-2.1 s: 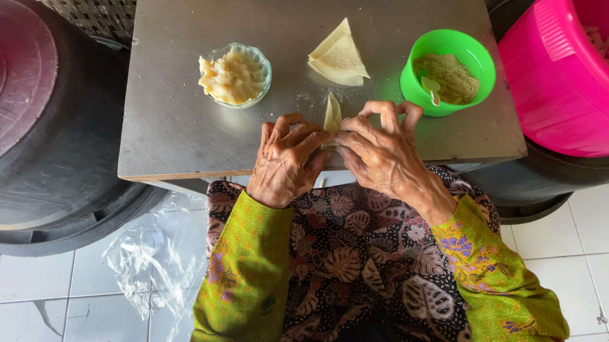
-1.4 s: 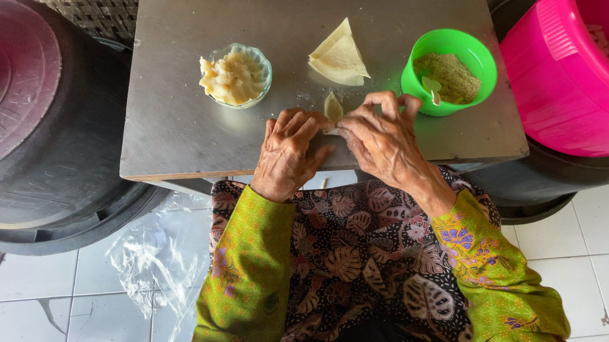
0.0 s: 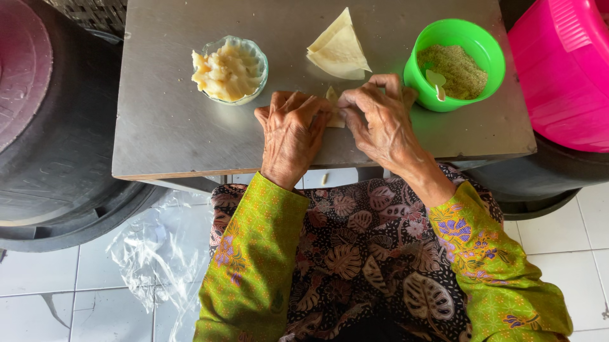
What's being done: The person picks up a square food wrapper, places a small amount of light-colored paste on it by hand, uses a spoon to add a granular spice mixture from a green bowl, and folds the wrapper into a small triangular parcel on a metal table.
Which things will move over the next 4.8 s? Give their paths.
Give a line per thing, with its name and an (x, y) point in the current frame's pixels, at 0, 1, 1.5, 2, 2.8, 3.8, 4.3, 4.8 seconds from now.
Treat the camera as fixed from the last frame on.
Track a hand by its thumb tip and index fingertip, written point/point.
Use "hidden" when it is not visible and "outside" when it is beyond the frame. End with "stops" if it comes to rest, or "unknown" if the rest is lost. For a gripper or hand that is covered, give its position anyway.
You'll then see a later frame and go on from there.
pale triangular pastry wrapper: (334, 110) (329, 103) (332, 102) (330, 102) (329, 97) (330, 95) (336, 93) (331, 85)
left hand: (328, 116)/(329, 108) (321, 122)/(327, 107) (322, 121)/(325, 112) (323, 119)/(328, 105) (316, 115)/(323, 104) (314, 108)/(324, 96) (318, 107)/(325, 92) (324, 90)/(318, 74)
right hand: (345, 114)/(345, 104) (335, 122)/(336, 111) (343, 123)/(340, 111) (339, 120)/(337, 112) (338, 116)/(340, 106) (344, 112)/(340, 97) (356, 112)/(343, 82) (389, 104)/(373, 80)

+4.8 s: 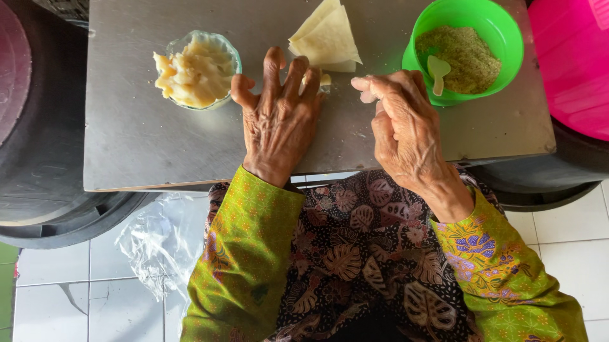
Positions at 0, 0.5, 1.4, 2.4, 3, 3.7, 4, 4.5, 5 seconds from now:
pale triangular pastry wrapper: (323, 84) (339, 84) (361, 114) (349, 119) (353, 127) (368, 134) (368, 135) (368, 132) (358, 128)
left hand: (315, 89)/(308, 72) (337, 96)/(320, 55) (351, 137)/(342, 115) (351, 137)/(345, 115) (355, 146)/(343, 124) (364, 149)/(358, 130) (367, 154)/(357, 129) (360, 148)/(359, 130) (360, 146)/(356, 128)
right hand: (385, 106)/(366, 81) (366, 112)/(359, 88) (358, 130)/(364, 113) (359, 139)/(367, 112) (364, 131)/(363, 108) (367, 147)/(371, 119) (371, 147)/(369, 122) (371, 145)/(375, 121) (376, 139)/(375, 124)

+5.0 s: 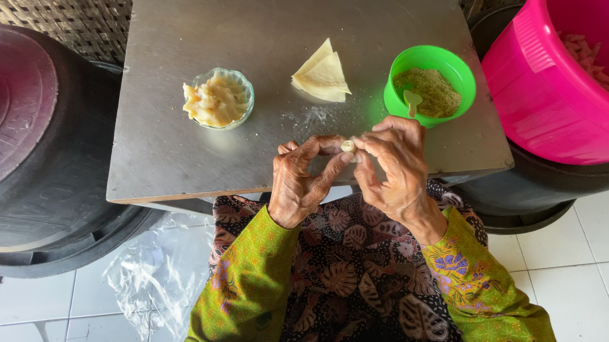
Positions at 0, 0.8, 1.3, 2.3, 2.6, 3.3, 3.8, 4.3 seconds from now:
pale triangular pastry wrapper: (347, 146) (347, 154) (348, 149) (341, 157) (340, 158) (340, 156) (346, 160) (584, 48)
left hand: (349, 161)/(345, 146) (341, 161)/(341, 142) (338, 159)/(340, 143) (341, 169)/(338, 143) (340, 166)/(337, 150) (342, 168)/(339, 151) (337, 163)/(336, 159) (288, 141)/(294, 132)
right hand: (363, 156)/(361, 143) (363, 146)/(360, 139) (359, 149)/(361, 126) (348, 167)/(350, 152) (345, 162)/(349, 153) (353, 160)/(353, 150) (351, 168)/(358, 150) (574, 54)/(593, 42)

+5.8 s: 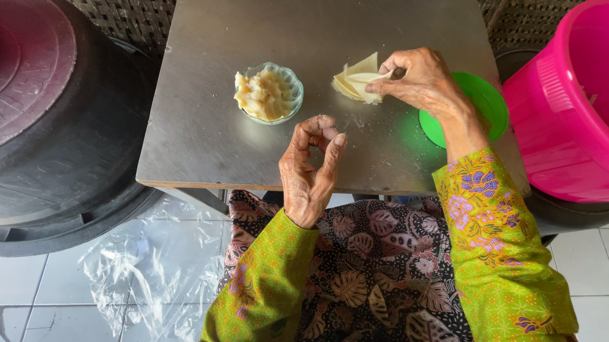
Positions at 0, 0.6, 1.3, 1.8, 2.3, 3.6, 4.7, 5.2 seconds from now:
pale triangular pastry wrapper: (366, 84) (374, 72) (395, 54) (397, 119) (385, 156) (375, 169) (373, 165) (367, 158)
left hand: (344, 139)/(332, 124) (351, 134)/(344, 120) (376, 128)/(365, 95) (387, 138)/(389, 123) (387, 163)/(390, 145) (376, 182)/(380, 146) (364, 170)/(364, 138) (363, 173)/(360, 141)
right hand: (373, 85)/(383, 76) (389, 47)/(390, 43) (415, 40)/(411, 26) (427, 115)/(426, 98) (411, 153)/(408, 148) (389, 167)/(386, 158) (366, 188)/(372, 149) (365, 187)/(366, 157)

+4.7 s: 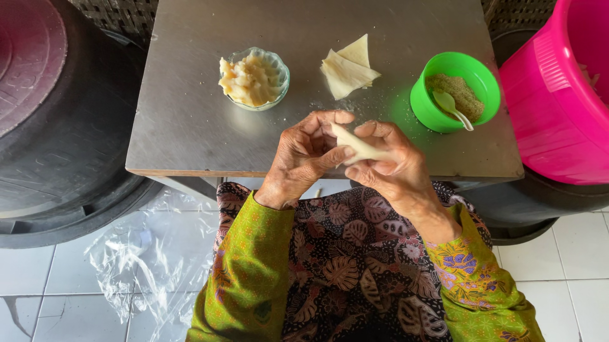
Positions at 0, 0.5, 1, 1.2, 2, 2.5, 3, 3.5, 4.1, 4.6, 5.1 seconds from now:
pale triangular pastry wrapper: (359, 147) (354, 141) (345, 143) (346, 139) (339, 136) (348, 146) (345, 141) (349, 144) (347, 142) stops
left hand: (350, 153)/(351, 121) (350, 156)/(347, 124) (334, 150)/(326, 111) (336, 150)/(330, 132) (331, 158)/(336, 151) (336, 160)/(331, 146) (339, 158)/(330, 147) (338, 155)/(329, 146) (326, 156)/(329, 148) (337, 161)/(336, 146) (340, 160)/(334, 148)
right hand: (353, 171)/(359, 131) (354, 171)/(355, 142) (363, 147)/(373, 130) (368, 149)/(368, 133) (355, 149)/(349, 121) (284, 110)/(268, 91) (278, 108)/(268, 92) (276, 112)/(270, 95) (306, 108)/(306, 89) (360, 127)/(341, 112) (373, 132)/(350, 123)

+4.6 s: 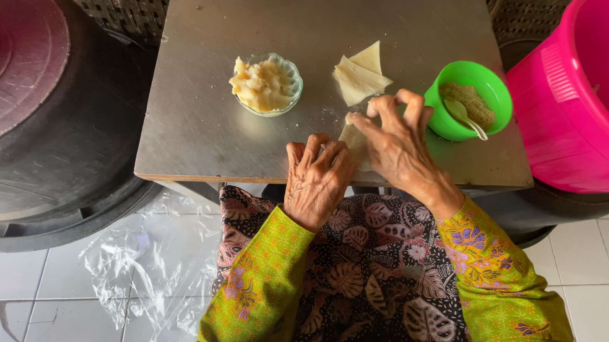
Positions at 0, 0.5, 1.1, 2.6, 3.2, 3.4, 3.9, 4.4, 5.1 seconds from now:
white plastic spoon: hidden hidden hidden (451, 109) (450, 112) (469, 113) (407, 138) (383, 151) (386, 153)
left hand: (348, 168)/(348, 153) (351, 167)/(346, 155) (349, 164)/(343, 156) (342, 164)/(336, 157) (342, 165)/(333, 144) (337, 166)/(327, 144) (331, 171)/(323, 151) (326, 166)/(324, 153) (329, 160)/(332, 150)
right hand: (371, 135)/(352, 120) (383, 139)/(360, 130) (385, 165)/(366, 153) (475, 128)/(476, 115) (491, 117)/(487, 114) (514, 121)/(508, 117) (455, 142)/(446, 137) (423, 153)/(417, 147) (416, 174)/(418, 163)

